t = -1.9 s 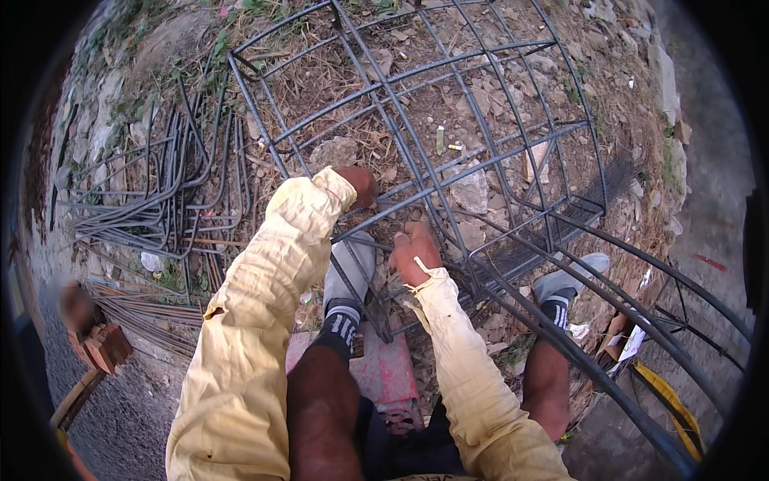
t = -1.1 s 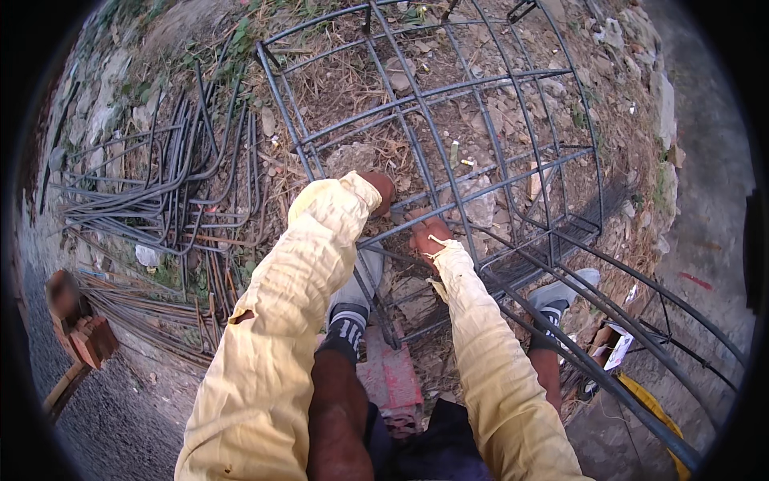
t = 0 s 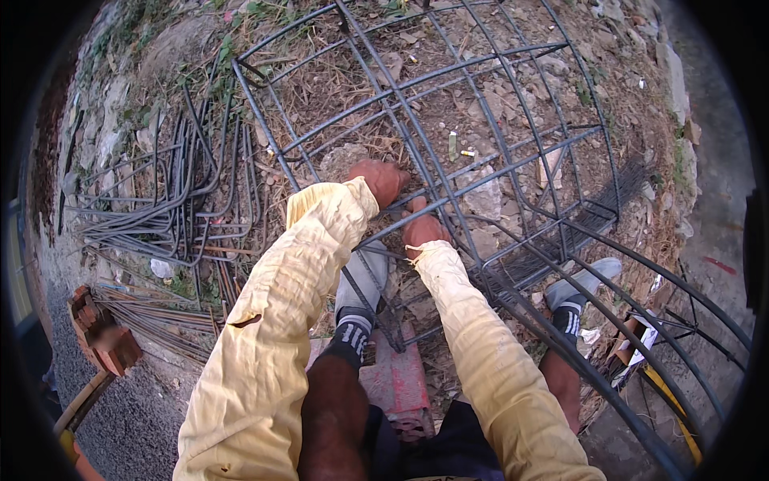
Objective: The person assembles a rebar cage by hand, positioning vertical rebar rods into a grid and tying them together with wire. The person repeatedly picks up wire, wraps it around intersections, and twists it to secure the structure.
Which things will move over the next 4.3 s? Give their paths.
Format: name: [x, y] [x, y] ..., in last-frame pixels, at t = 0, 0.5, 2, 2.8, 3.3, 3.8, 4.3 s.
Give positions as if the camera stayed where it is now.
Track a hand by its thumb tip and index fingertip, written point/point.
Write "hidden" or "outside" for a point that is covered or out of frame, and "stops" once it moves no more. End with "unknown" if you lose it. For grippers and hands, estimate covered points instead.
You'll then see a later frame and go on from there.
long bent steel rebar rod: [577, 286] [577, 287] [558, 281] [556, 286] stops
left hand: [392, 186]/[397, 178] [386, 168]/[378, 160] [379, 200]/[372, 195] [352, 241]/[349, 232] [356, 238]/[347, 229] [362, 214]/[355, 218] [363, 218]/[356, 218]
right hand: [411, 219]/[416, 209] [407, 218]/[410, 211] [383, 215]/[387, 224] [384, 219]/[381, 224] stops

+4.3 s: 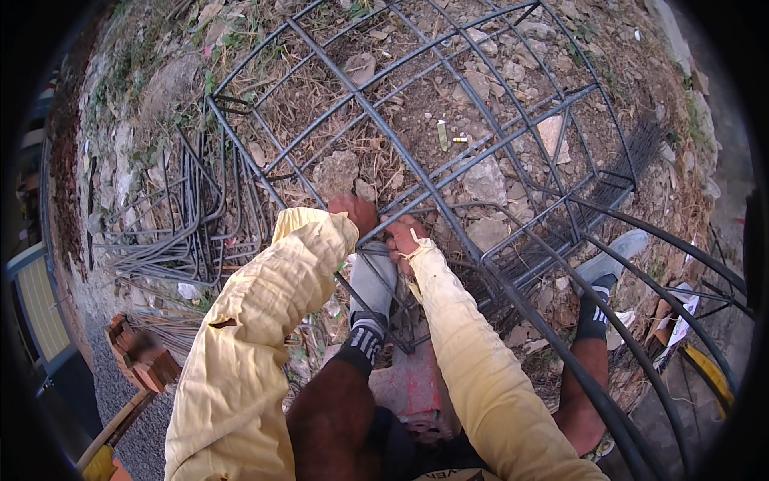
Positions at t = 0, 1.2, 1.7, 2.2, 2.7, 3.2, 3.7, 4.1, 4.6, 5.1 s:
long bent steel rebar rod: [574, 277] [571, 269] [573, 267] [571, 263] [575, 257] [572, 258] [573, 260] [571, 258] [584, 256] [584, 251]
left hand: [367, 221]/[361, 222] [348, 235]/[348, 232] [351, 235]/[353, 230] [370, 222]/[362, 211] [377, 231]/[367, 219] [382, 231]/[372, 216] [374, 228]/[363, 220] [381, 232]/[367, 220] [372, 227]/[365, 219] [369, 223]/[370, 216]
right hand: [383, 219]/[385, 220] [384, 219]/[385, 222] [383, 219]/[387, 216] [384, 229]/[393, 212] [390, 230]/[397, 213] [390, 228]/[395, 216] [388, 226]/[395, 216] [384, 227]/[393, 212] [385, 236]/[391, 219] [393, 230]/[392, 220]

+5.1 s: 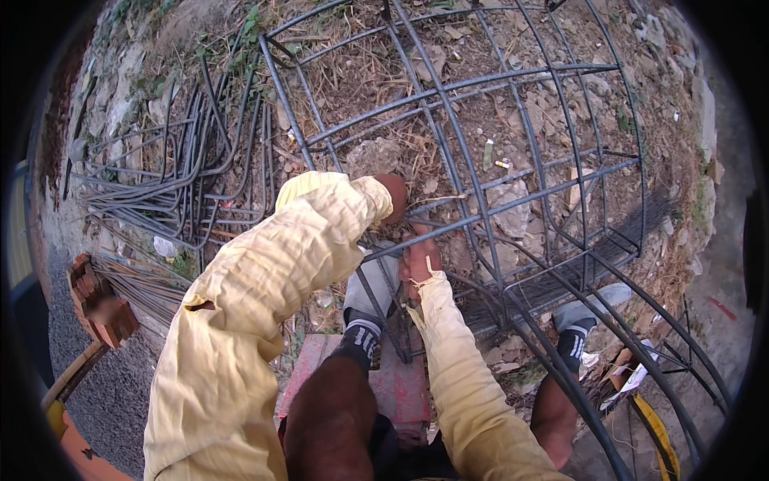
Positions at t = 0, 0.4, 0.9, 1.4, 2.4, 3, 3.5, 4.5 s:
long bent steel rebar rod: [583, 299] [585, 301] [587, 297] [591, 295] [594, 295] [605, 292] stops
left hand: [383, 217]/[385, 210] [387, 222]/[384, 212] [374, 223]/[369, 218] [394, 220]/[389, 210] [400, 218]/[398, 209] [408, 216]/[407, 207] [399, 218]/[406, 207] [414, 213]/[410, 206]
right hand: [413, 234]/[411, 222] [410, 234]/[401, 228] [388, 237]/[402, 226] [406, 225]/[413, 220] [412, 229]/[419, 223] [408, 245]/[410, 238] [430, 204]/[436, 204] [418, 240]/[417, 233]

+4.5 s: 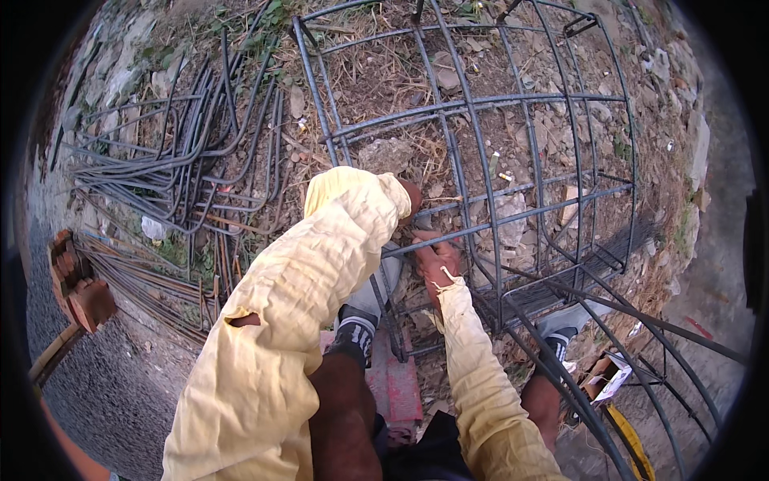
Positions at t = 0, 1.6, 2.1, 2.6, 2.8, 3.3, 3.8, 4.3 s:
left hand: [410, 214]/[407, 207] [412, 225]/[394, 215] [415, 224]/[389, 219] [418, 223]/[390, 219] [417, 223]/[391, 219] [421, 224]/[394, 219] [417, 222]/[393, 219] [411, 221]/[388, 216]
right hand: [415, 241]/[414, 234] [412, 250]/[412, 240] [401, 250]/[403, 239] [391, 239]/[403, 234] [392, 241]/[408, 236] [394, 235]/[405, 236] [413, 230]/[408, 233] [403, 251]/[405, 248]

